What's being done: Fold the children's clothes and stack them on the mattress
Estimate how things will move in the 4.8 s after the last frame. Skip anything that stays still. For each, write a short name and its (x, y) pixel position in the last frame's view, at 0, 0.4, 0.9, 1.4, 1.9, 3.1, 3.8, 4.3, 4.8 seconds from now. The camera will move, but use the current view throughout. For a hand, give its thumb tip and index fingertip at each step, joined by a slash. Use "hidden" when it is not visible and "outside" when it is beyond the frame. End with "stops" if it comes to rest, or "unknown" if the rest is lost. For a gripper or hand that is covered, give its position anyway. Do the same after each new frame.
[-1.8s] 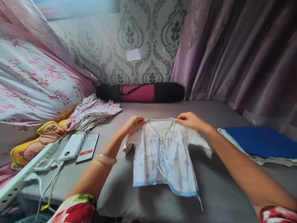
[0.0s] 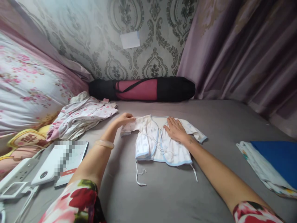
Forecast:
left hand: (137, 119)/(133, 121) (135, 119)/(133, 115) (168, 129)/(166, 127) (163, 129)/(162, 128) (161, 129)/(165, 125) (125, 121)/(123, 119) (118, 123)/(117, 121) (118, 124)/(120, 119) (119, 121)/(120, 120)
right hand: (165, 126)/(167, 119) (165, 126)/(166, 119) (204, 128)/(205, 133) (203, 134)/(202, 134) (208, 129)/(204, 121) (182, 127)/(180, 123) (155, 124)/(157, 126) (160, 125)/(158, 124) (152, 116)/(152, 115)

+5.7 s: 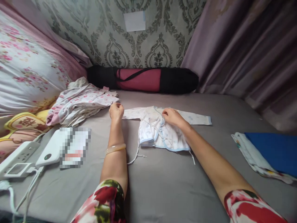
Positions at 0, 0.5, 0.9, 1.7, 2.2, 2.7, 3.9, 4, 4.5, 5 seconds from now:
white baby shirt with blue trim: (160, 128) (164, 128) (164, 128) (164, 130) (166, 130) (165, 129) (161, 128) stops
left hand: (122, 106)/(122, 105) (161, 136)/(162, 133) (152, 137)/(153, 138) (167, 139)/(166, 140) (173, 158)/(169, 162) (144, 136)/(141, 135) (159, 143)/(155, 131) (159, 143)/(155, 131) (159, 143)/(159, 137) (161, 132)/(159, 137)
right hand: (163, 115)/(161, 115) (163, 143)/(163, 136) (168, 136)/(168, 137) (169, 127)/(168, 125) (162, 138)/(161, 140) (183, 147)/(191, 150) (159, 115)/(160, 115) (159, 116)/(159, 115) (161, 116)/(160, 113) (168, 117)/(163, 116)

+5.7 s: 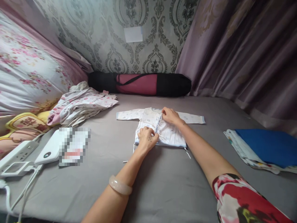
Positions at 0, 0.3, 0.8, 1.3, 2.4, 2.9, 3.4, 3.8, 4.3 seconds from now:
left hand: (155, 135)/(155, 136) (156, 137)/(155, 138) (156, 138)/(158, 132) (155, 137)/(156, 132) (163, 141)/(162, 132) (163, 142)/(162, 132) (164, 142)/(162, 132) (164, 142)/(160, 131) (164, 142)/(159, 130)
right hand: (165, 114)/(162, 113) (162, 116)/(161, 116) (163, 121)/(162, 116) (162, 123)/(163, 116) (164, 126)/(166, 119) (163, 115)/(166, 110) (161, 113)/(166, 110) (155, 112)/(157, 107) (145, 114)/(148, 109)

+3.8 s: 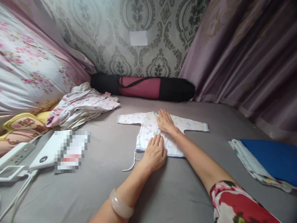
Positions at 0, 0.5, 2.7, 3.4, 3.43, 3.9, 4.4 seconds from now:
left hand: (166, 150)/(162, 138) (166, 150)/(160, 137) (137, 134)/(136, 135) (139, 144)/(136, 147) (139, 144)/(136, 147) (139, 144)/(136, 146) (162, 151)/(155, 152)
right hand: (157, 118)/(159, 112) (146, 119)/(149, 114) (173, 126)/(171, 128) (163, 132)/(166, 131) (163, 132)/(166, 130) (159, 145)/(165, 135) (167, 197)/(160, 185)

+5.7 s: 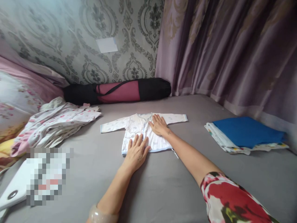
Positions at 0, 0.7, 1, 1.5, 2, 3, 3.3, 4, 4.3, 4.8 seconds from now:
left hand: (148, 147)/(147, 138) (145, 145)/(141, 137) (137, 142)/(131, 135) (138, 142)/(131, 135) (132, 139)/(130, 134) (138, 144)/(133, 136) (137, 144)/(133, 137) (152, 123)/(155, 121) (160, 121)/(161, 118) (165, 123)/(162, 117)
right hand: (149, 122)/(153, 116) (139, 125)/(142, 119) (128, 124)/(128, 120) (123, 122)/(123, 119) (120, 118)/(121, 116) (147, 130)/(151, 122) (149, 128)/(149, 123) (182, 115)/(185, 115) (181, 116)/(182, 116) (182, 108)/(181, 108)

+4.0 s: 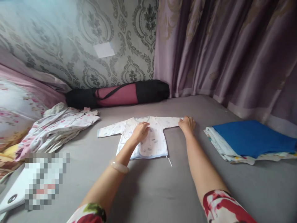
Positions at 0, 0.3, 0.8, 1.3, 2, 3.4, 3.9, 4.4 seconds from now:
left hand: (148, 128)/(151, 126) (156, 125)/(158, 122) (162, 127)/(160, 120) (162, 127)/(160, 120) (140, 116)/(142, 119) (139, 126)/(142, 120) (133, 127)/(134, 121) (128, 130)/(129, 125)
right hand: (181, 119)/(184, 118) (180, 120)/(180, 120) (180, 112)/(178, 112) (168, 110)/(166, 109) (152, 114)/(149, 113) (155, 125)/(156, 118) (155, 123)/(156, 117) (148, 124)/(152, 118)

